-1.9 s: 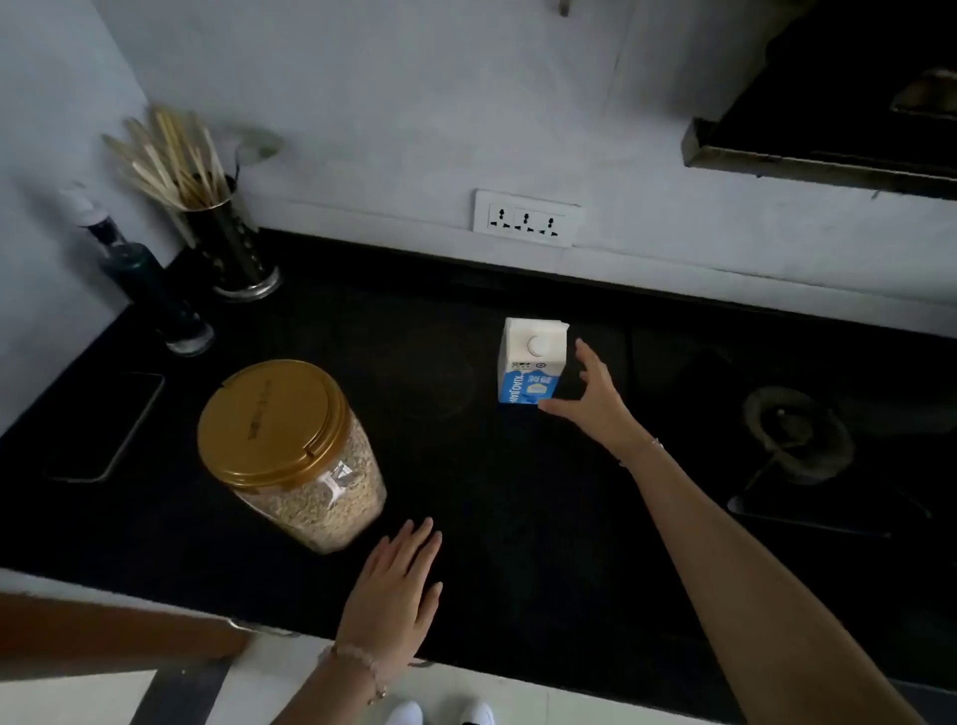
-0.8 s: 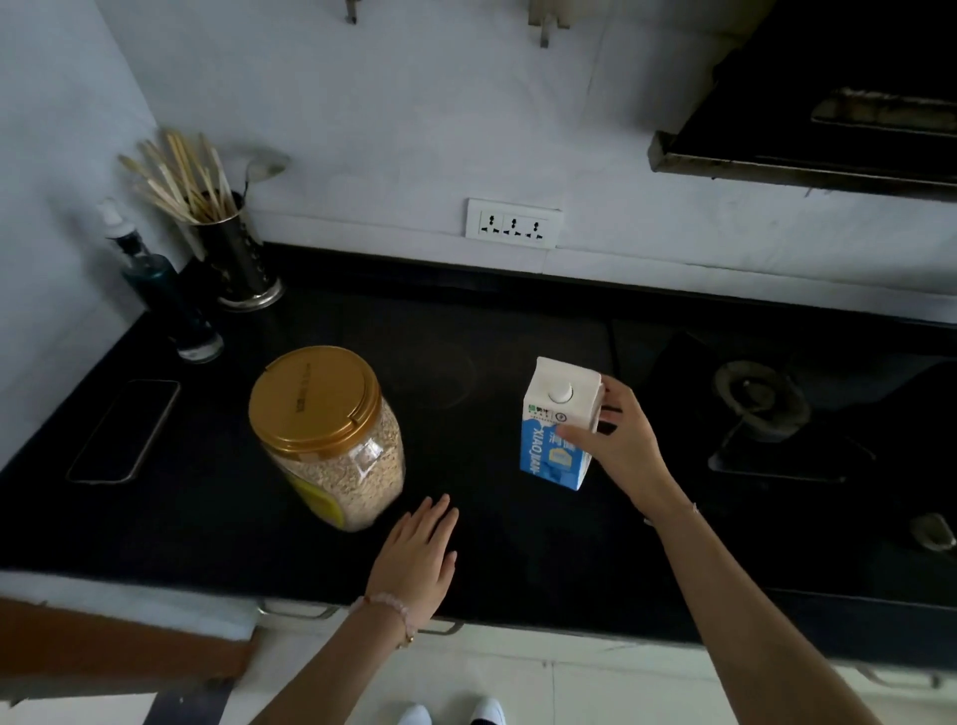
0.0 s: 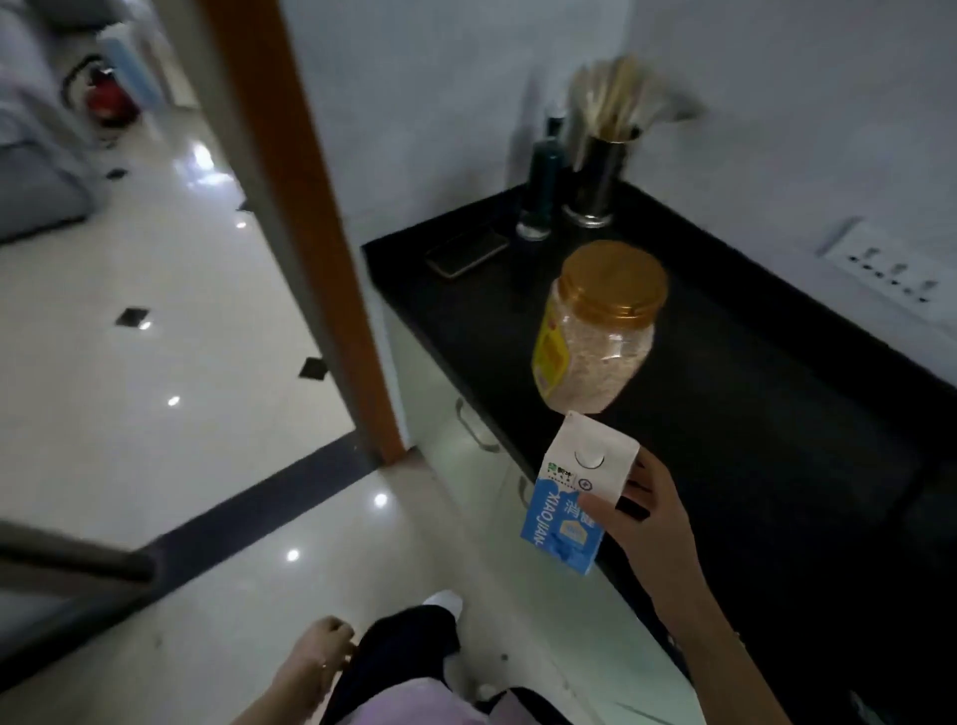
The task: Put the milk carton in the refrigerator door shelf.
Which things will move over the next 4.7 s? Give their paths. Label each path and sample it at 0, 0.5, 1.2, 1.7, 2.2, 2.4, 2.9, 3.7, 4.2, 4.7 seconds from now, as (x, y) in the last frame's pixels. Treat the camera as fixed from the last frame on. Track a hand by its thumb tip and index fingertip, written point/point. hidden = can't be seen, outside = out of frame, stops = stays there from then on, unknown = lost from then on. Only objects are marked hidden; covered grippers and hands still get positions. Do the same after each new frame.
blue and white milk carton: (577, 495) outside outside hidden hidden hidden hidden hidden hidden hidden

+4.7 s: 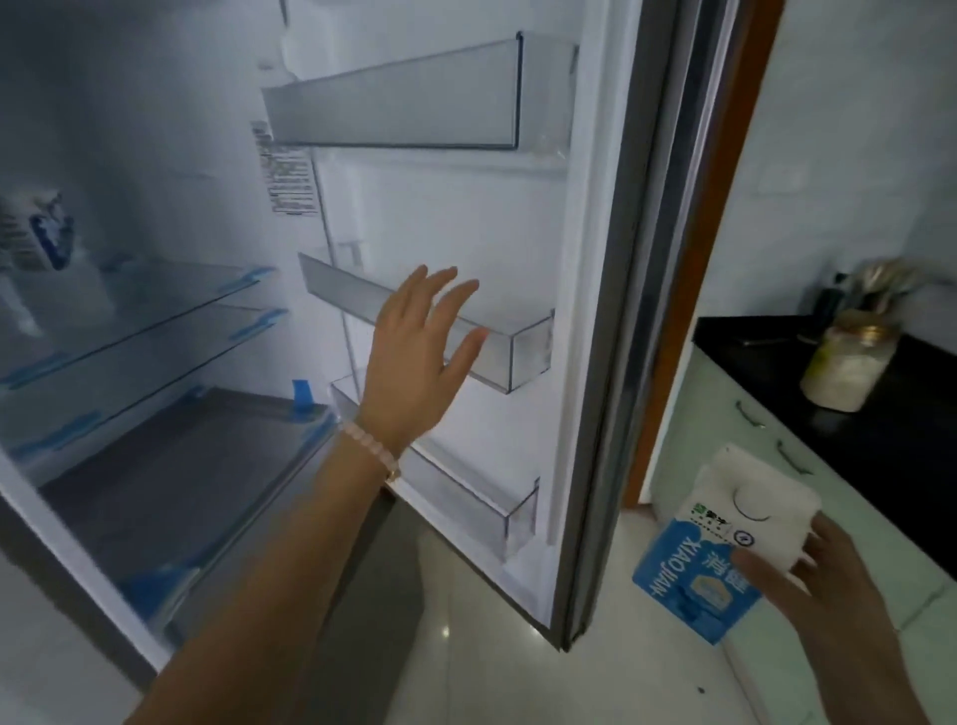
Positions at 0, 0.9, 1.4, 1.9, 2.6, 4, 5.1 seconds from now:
blue and white milk carton: (725, 541) (571, 208) (552, 183) (518, 221) (518, 234) (435, 248) hidden
gray refrigerator door: (478, 284) (488, 235) (485, 233) (496, 243) (491, 246) (487, 278) (226, 275)
left hand: (482, 328)/(470, 289) (496, 261)/(485, 268) (501, 259)/(489, 262) (482, 256)/(470, 263) (483, 248)/(470, 266) (432, 347)/(433, 322) (14, 471)/outside
right hand: (742, 562)/(772, 505) (586, 218)/(617, 190) (560, 200)/(580, 147) (524, 220)/(531, 182) (524, 229)/(532, 198) (636, 258)/(668, 239) (165, 372)/(130, 285)

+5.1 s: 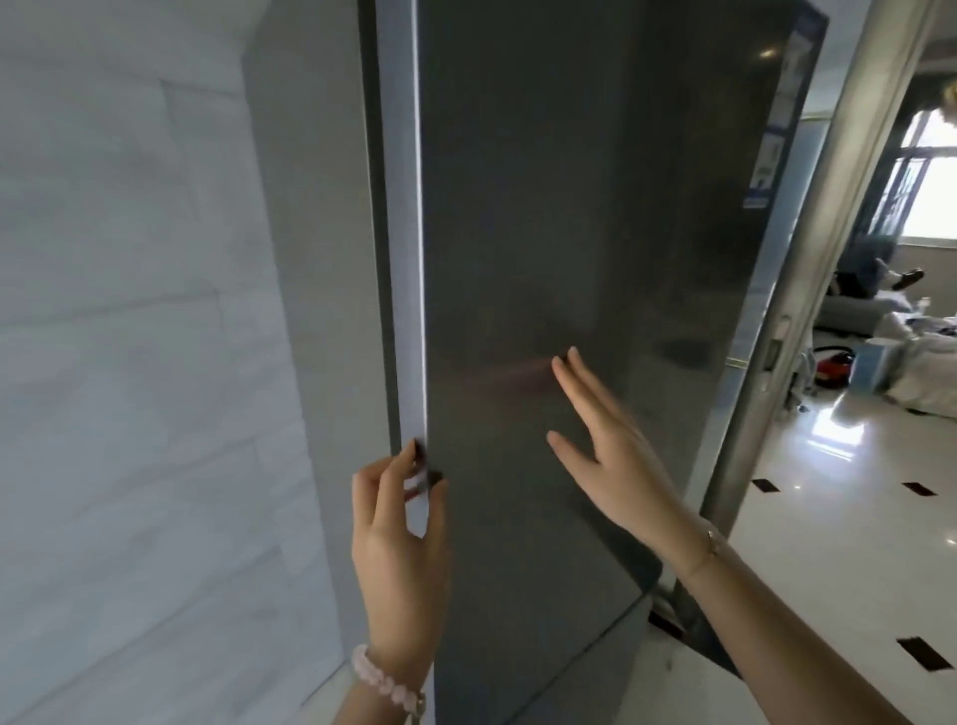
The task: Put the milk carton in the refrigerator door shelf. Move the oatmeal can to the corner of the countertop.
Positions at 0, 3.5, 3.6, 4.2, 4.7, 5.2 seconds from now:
left hand: (442, 480)/(420, 439) outside outside outside outside outside
right hand: (547, 433)/(553, 354) outside outside outside outside outside

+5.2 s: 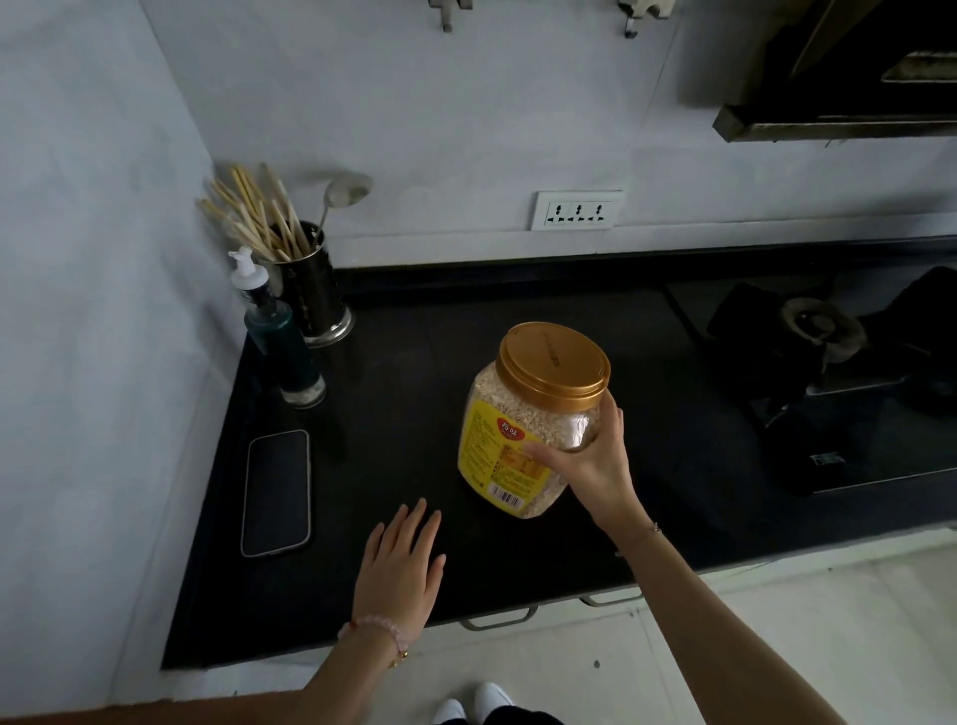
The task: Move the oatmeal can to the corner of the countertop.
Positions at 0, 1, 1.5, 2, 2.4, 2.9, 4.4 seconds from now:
oatmeal jar with gold lid: (531, 422) (852, 595) outside outside outside outside outside
left hand: (434, 535)/(433, 538) (616, 559)/(623, 540) outside outside outside outside outside
right hand: (520, 448)/(577, 376) (866, 621)/outside outside outside outside outside outside

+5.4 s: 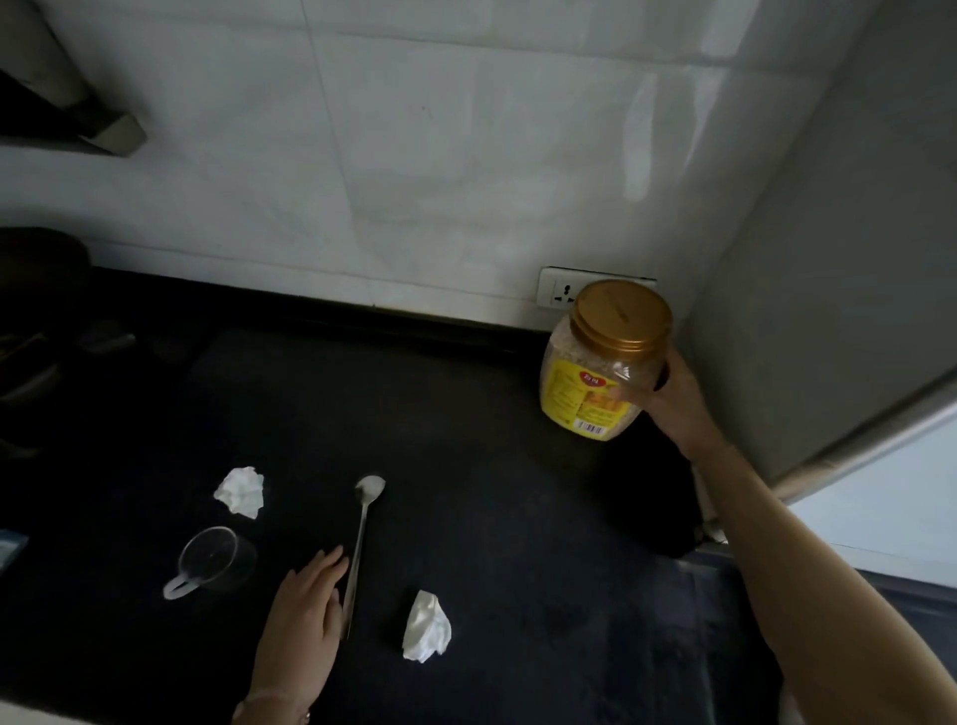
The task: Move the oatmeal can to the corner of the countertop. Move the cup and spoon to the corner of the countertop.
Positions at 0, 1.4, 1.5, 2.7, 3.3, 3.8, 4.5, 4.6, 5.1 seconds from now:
small clear glass cup: (214, 559) (214, 559) (214, 559) (214, 556) (268, 529) (426, 436) (499, 360) stops
long metal spoon: (359, 550) (359, 550) (359, 550) (365, 555) (425, 584) (549, 586) (564, 549) (563, 549) (551, 557)
left hand: (330, 601)/(345, 565) (194, 647)/(203, 616) (154, 631)/(154, 602) (186, 576)/(195, 579) (247, 553)/(253, 560) (411, 455)/(416, 456) (491, 378)/(490, 378) (491, 380)/(490, 381) (424, 430)/(434, 421)
right hand: (607, 393)/(634, 342) (405, 593)/(390, 582) (373, 578)/(370, 563) (352, 531)/(355, 540) (424, 555)/(413, 563) (551, 558)/(539, 566) (562, 528)/(556, 528) (561, 526)/(555, 528) (549, 532)/(542, 534)

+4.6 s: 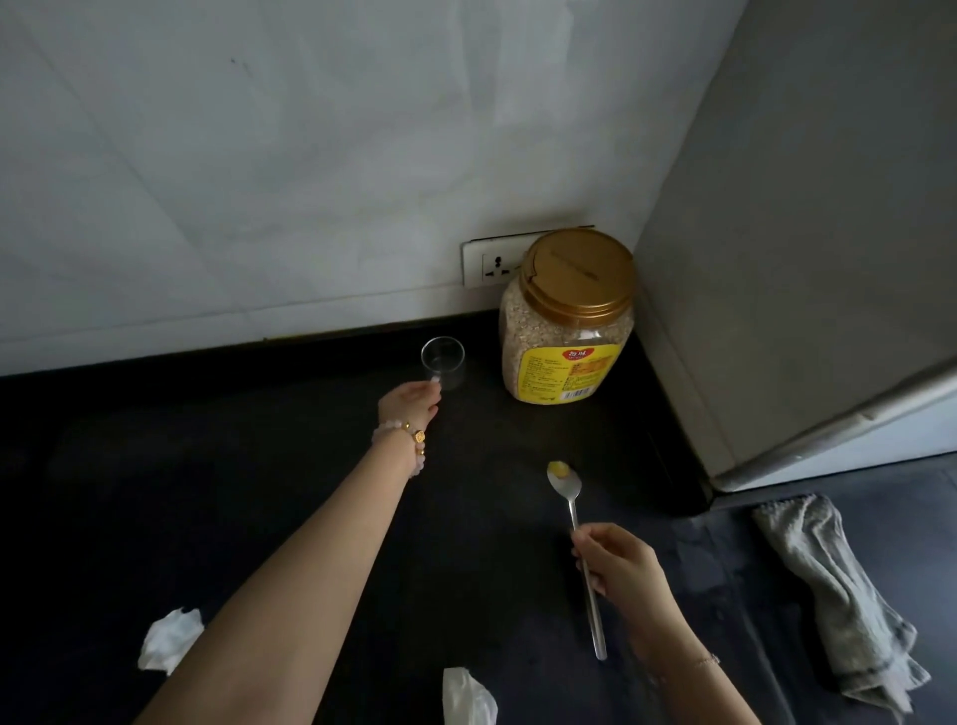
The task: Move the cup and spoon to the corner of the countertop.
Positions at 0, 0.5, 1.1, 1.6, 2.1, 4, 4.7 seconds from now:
long metal spoon: (582, 558) (575, 579) (487, 711) outside hidden hidden outside
left hand: (441, 388)/(439, 387) (384, 483)/(393, 465) outside outside unknown
right hand: (571, 533)/(567, 540) (565, 552)/(558, 558) (468, 693)/(459, 705) outside unknown

